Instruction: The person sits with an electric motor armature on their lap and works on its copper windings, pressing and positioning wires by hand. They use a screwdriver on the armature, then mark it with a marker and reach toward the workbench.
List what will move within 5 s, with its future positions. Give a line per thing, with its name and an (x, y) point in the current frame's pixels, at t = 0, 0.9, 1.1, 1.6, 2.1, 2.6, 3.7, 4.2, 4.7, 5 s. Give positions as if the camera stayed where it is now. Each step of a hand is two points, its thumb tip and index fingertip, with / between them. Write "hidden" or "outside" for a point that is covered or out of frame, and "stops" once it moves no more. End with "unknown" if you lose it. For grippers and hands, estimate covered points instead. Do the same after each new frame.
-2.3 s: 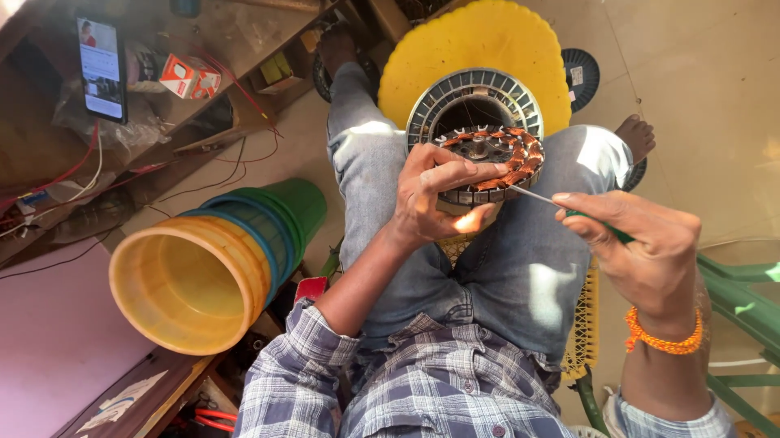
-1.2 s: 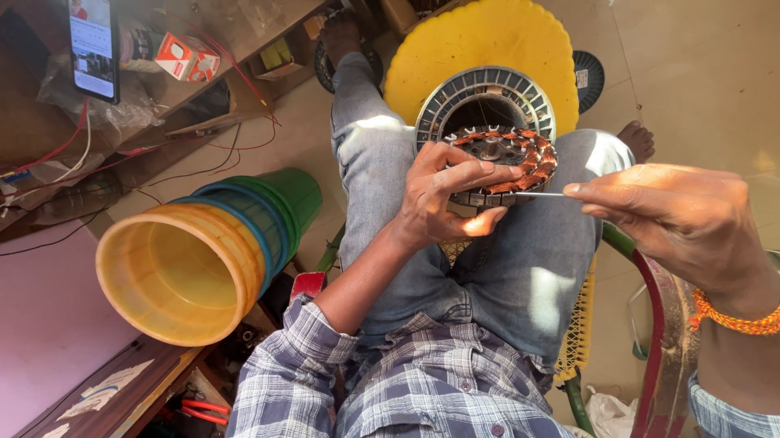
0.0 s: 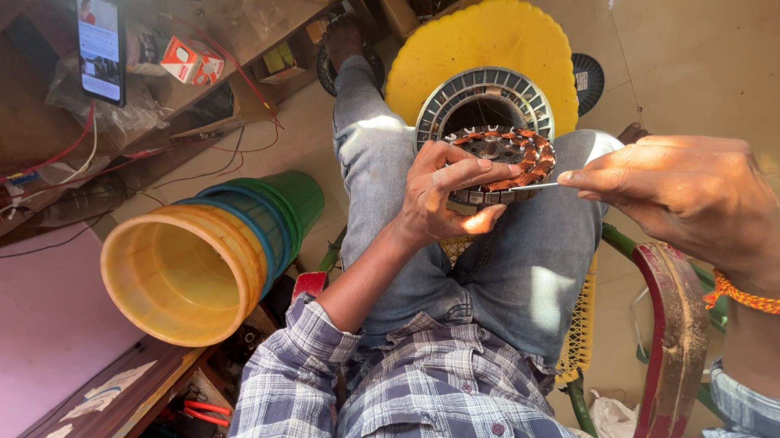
green-handled screwdriver: (557, 184) (612, 227) (620, 244) (682, 177) (613, 125) (585, 108) (554, 109) (543, 115) (529, 122) (528, 122)
left hand: (500, 202)/(488, 161) (495, 201)/(500, 184) (499, 205)/(499, 181) (505, 206)/(502, 177) (512, 215)/(505, 182) (512, 216)/(507, 184) (510, 215)/(507, 181) (508, 215)/(506, 178) (502, 210)/(500, 167) (499, 208)/(498, 165)
right hand: (594, 197)/(578, 180) (610, 223)/(600, 213) (617, 242)/(603, 226) (691, 175)/(700, 151) (639, 122)/(689, 44) (589, 121)/(616, 29) (558, 118)/(571, 48) (540, 122)/(551, 50) (523, 138)/(525, 65) (513, 138)/(530, 66)

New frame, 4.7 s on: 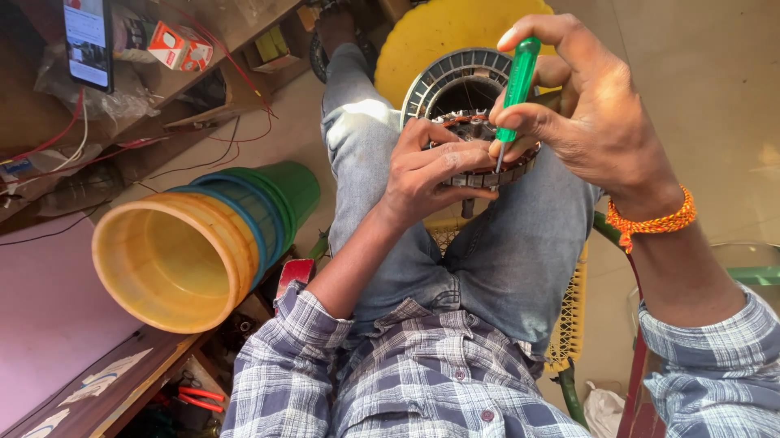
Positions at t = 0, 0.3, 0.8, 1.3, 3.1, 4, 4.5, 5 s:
copper-wound motor armature: (475, 147) (472, 148) (469, 145) (470, 152) (475, 144) (483, 128) (490, 130) (497, 126)
green-handled screwdriver: (514, 102) (513, 101) (504, 96) (484, 112) hidden hidden hidden hidden
left hand: (491, 195)/(488, 151) (488, 193)/(486, 149) (482, 187)/(480, 148) (484, 191)/(479, 148) (416, 131)/(423, 94) (475, 180)/(476, 126) (486, 162)/(486, 132) (490, 156)/(492, 123)
right hand: (507, 118)/(511, 44) (497, 118)/(515, 44) (486, 108)/(508, 30) (480, 111)/(469, 46) unknown

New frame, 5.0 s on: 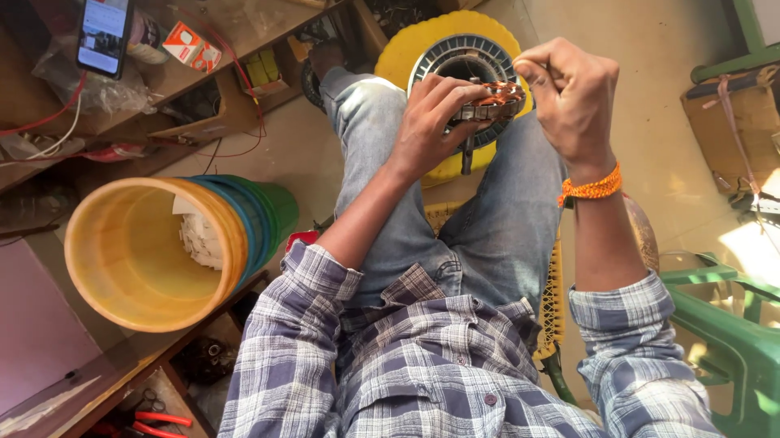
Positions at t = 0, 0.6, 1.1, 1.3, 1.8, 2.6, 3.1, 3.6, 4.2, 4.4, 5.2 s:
copper-wound motor armature: (483, 102) (482, 104) (473, 104) (469, 104) (458, 104) (478, 100) stops
grey and blue marker pen: hidden hidden outside outside (582, 129) (726, 233) (556, 151) (553, 144) (520, 167) (498, 160) (485, 150)
left hand: (479, 125)/(483, 89) (490, 124)/(490, 83) (442, 77)/(438, 41) (432, 63)/(432, 53) (501, 132)/(494, 83) (461, 226)/(487, 184) (479, 133)/(475, 95) (481, 130)/(478, 95) (421, 127)/(484, 144) (427, 133)/(478, 149) (439, 129)/(479, 108)
right hand: (517, 58)/(526, 66) (666, 48)/(697, 1) outside outside (538, 100)/(521, 105) (695, 246)/(688, 218) (504, 126)/(511, 116) (504, 132)/(511, 122) (460, 173)/(465, 160) (443, 171)/(447, 150) (454, 159)/(454, 150)

